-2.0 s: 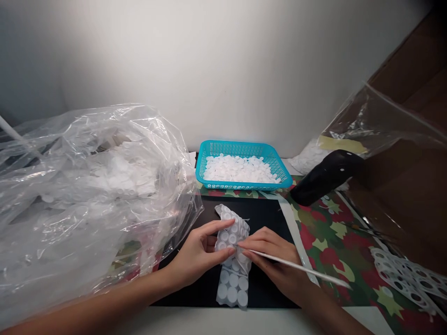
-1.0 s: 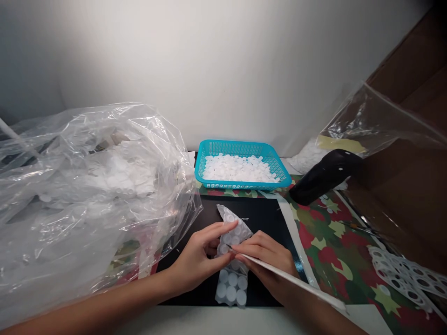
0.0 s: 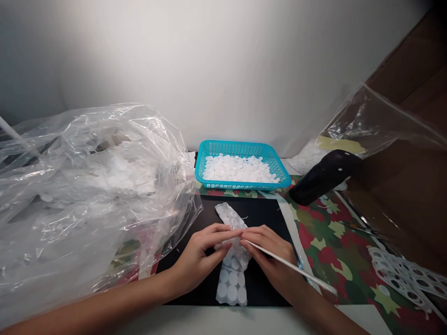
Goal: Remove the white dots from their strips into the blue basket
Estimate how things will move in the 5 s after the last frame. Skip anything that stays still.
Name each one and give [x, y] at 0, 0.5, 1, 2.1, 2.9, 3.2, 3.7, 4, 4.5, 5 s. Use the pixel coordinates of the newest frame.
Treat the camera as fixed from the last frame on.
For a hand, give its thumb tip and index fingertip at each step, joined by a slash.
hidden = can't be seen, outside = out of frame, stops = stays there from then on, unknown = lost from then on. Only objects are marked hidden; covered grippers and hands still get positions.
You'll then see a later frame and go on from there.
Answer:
white craft knife: [289, 266] [290, 268] [287, 272] [284, 280] [297, 271] [282, 272] [294, 261] [297, 256] stops
left hand: [230, 245]/[244, 229] [234, 249]/[239, 224] [234, 250]/[240, 226] [234, 255]/[241, 226] [235, 252]/[239, 222] [236, 254]/[240, 224] [234, 247]/[241, 232] [233, 245]/[236, 223] [233, 244]/[235, 231] [231, 243]/[233, 233]
right hand: [248, 243]/[238, 240] [247, 251]/[236, 246] [244, 253]/[234, 249] [242, 254]/[231, 247] [251, 255]/[241, 249] [245, 253]/[235, 250] [254, 243]/[243, 242] [255, 241]/[246, 238] [256, 242]/[247, 240] [254, 243]/[246, 242]

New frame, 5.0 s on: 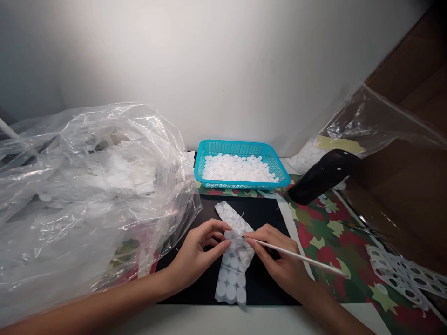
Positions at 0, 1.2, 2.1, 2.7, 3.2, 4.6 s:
white craft knife: [295, 256] [287, 273] [301, 274] [303, 271] [298, 269] [282, 279]
left hand: [231, 243]/[232, 232] [235, 255]/[244, 237] [235, 251]/[241, 231] [234, 250]/[241, 231] [229, 244]/[239, 229] [229, 246]/[238, 227]
right hand: [253, 242]/[245, 241] [244, 250]/[235, 247] [252, 253]/[242, 248] [251, 250]/[242, 246] [250, 251]/[241, 247] [241, 256]/[231, 249]

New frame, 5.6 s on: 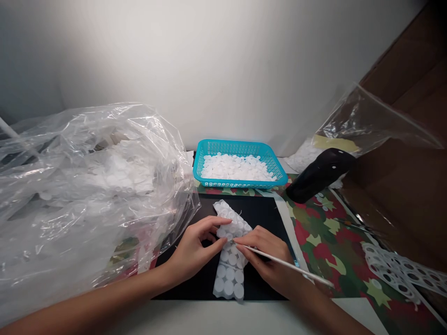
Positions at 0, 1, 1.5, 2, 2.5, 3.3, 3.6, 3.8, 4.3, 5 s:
white craft knife: [284, 263] [271, 262] [280, 252] [280, 256] [279, 262] [271, 268] [269, 268] [268, 267] [288, 242] [282, 226]
left hand: [226, 238]/[232, 223] [227, 237]/[232, 222] [224, 238]/[238, 232] [225, 238]/[234, 224] [226, 238]/[233, 222] [225, 240]/[234, 225] [226, 239]/[234, 224] [227, 239]/[235, 224] [225, 236]/[232, 221] [219, 235]/[226, 218]
right hand: [242, 249]/[234, 245] [237, 249]/[228, 245] [242, 243]/[235, 243] [242, 246]/[234, 244] [241, 249]/[231, 245] [235, 249]/[227, 245] [236, 248]/[227, 243] [236, 248]/[226, 242] [250, 237]/[243, 236] [254, 226]/[250, 231]

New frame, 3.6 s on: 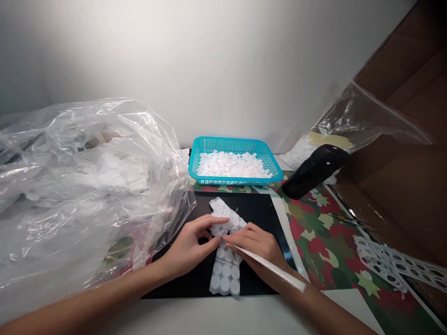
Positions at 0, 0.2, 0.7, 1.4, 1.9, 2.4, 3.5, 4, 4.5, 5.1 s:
white craft knife: [264, 263] [263, 263] [283, 238] [277, 222] [275, 222] [283, 227] [288, 230] [270, 230] [269, 228] [285, 229]
left hand: [222, 237]/[230, 221] [223, 236]/[231, 221] [221, 233]/[228, 219] [214, 233]/[222, 216] [225, 243]/[227, 232] [227, 239]/[229, 229] [229, 246]/[230, 214] [230, 251]/[225, 206] [229, 242]/[234, 222] [230, 244]/[232, 223]
right hand: [231, 245]/[223, 240] [232, 245]/[222, 240] [246, 234]/[239, 233] [249, 223]/[246, 228] [252, 226]/[246, 230] [254, 228]/[248, 233] [251, 226]/[245, 230] [245, 234]/[238, 236] [247, 228]/[240, 229] [251, 224]/[244, 225]

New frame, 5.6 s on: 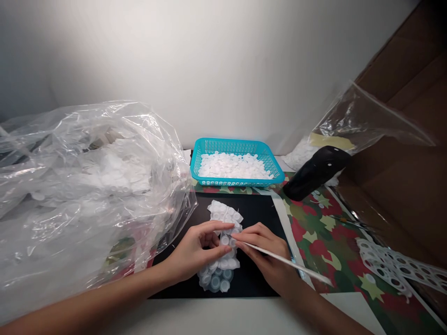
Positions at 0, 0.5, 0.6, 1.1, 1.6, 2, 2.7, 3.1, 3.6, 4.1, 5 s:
white craft knife: [281, 259] [280, 255] [293, 248] [285, 250] [282, 248] [284, 261] [281, 264] [299, 252] [285, 254] [279, 254] [292, 248]
left hand: [232, 248]/[235, 227] [232, 252]/[239, 229] [232, 249]/[236, 226] [232, 247]/[234, 224] [231, 250]/[236, 224] [232, 248]/[235, 220] [233, 253]/[236, 221] [232, 252]/[235, 219] [232, 250]/[234, 216] [233, 248]/[232, 214] [231, 247]/[240, 234]
right hand: [242, 244]/[231, 238] [242, 244]/[233, 243] [247, 239]/[240, 238] [246, 241]/[236, 237] [243, 238]/[236, 239] [242, 250]/[231, 247] [240, 252]/[230, 248] [250, 244]/[242, 244] [245, 247]/[236, 245] [244, 243]/[234, 241] [252, 237]/[243, 234]

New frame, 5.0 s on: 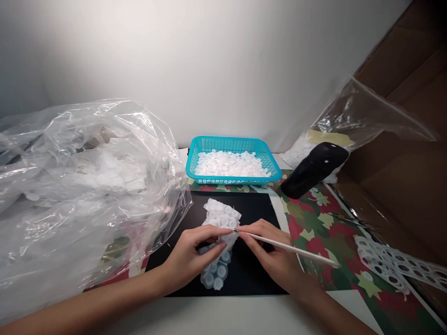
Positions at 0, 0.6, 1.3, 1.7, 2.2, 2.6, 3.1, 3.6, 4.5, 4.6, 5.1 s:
white craft knife: [286, 247] [279, 263] [286, 246] [268, 255] [280, 248] [281, 244] [280, 251] [282, 247] [273, 261] [269, 261] [284, 236]
left hand: [225, 246]/[235, 233] [227, 247]/[231, 228] [226, 244]/[231, 224] [226, 247]/[232, 226] [225, 242]/[227, 220] [224, 239]/[225, 218] [225, 243]/[229, 224] [223, 241]/[228, 231] [223, 244]/[231, 228] [224, 247]/[233, 232] [221, 241]/[230, 225]
right hand: [247, 236]/[237, 233] [238, 249]/[227, 245] [246, 241]/[237, 242] [237, 246]/[227, 244] [242, 237]/[234, 235] [245, 235]/[237, 233] [244, 238]/[232, 235] [245, 235]/[234, 233] [236, 244]/[225, 239] [235, 244]/[224, 242] [248, 235]/[240, 237]

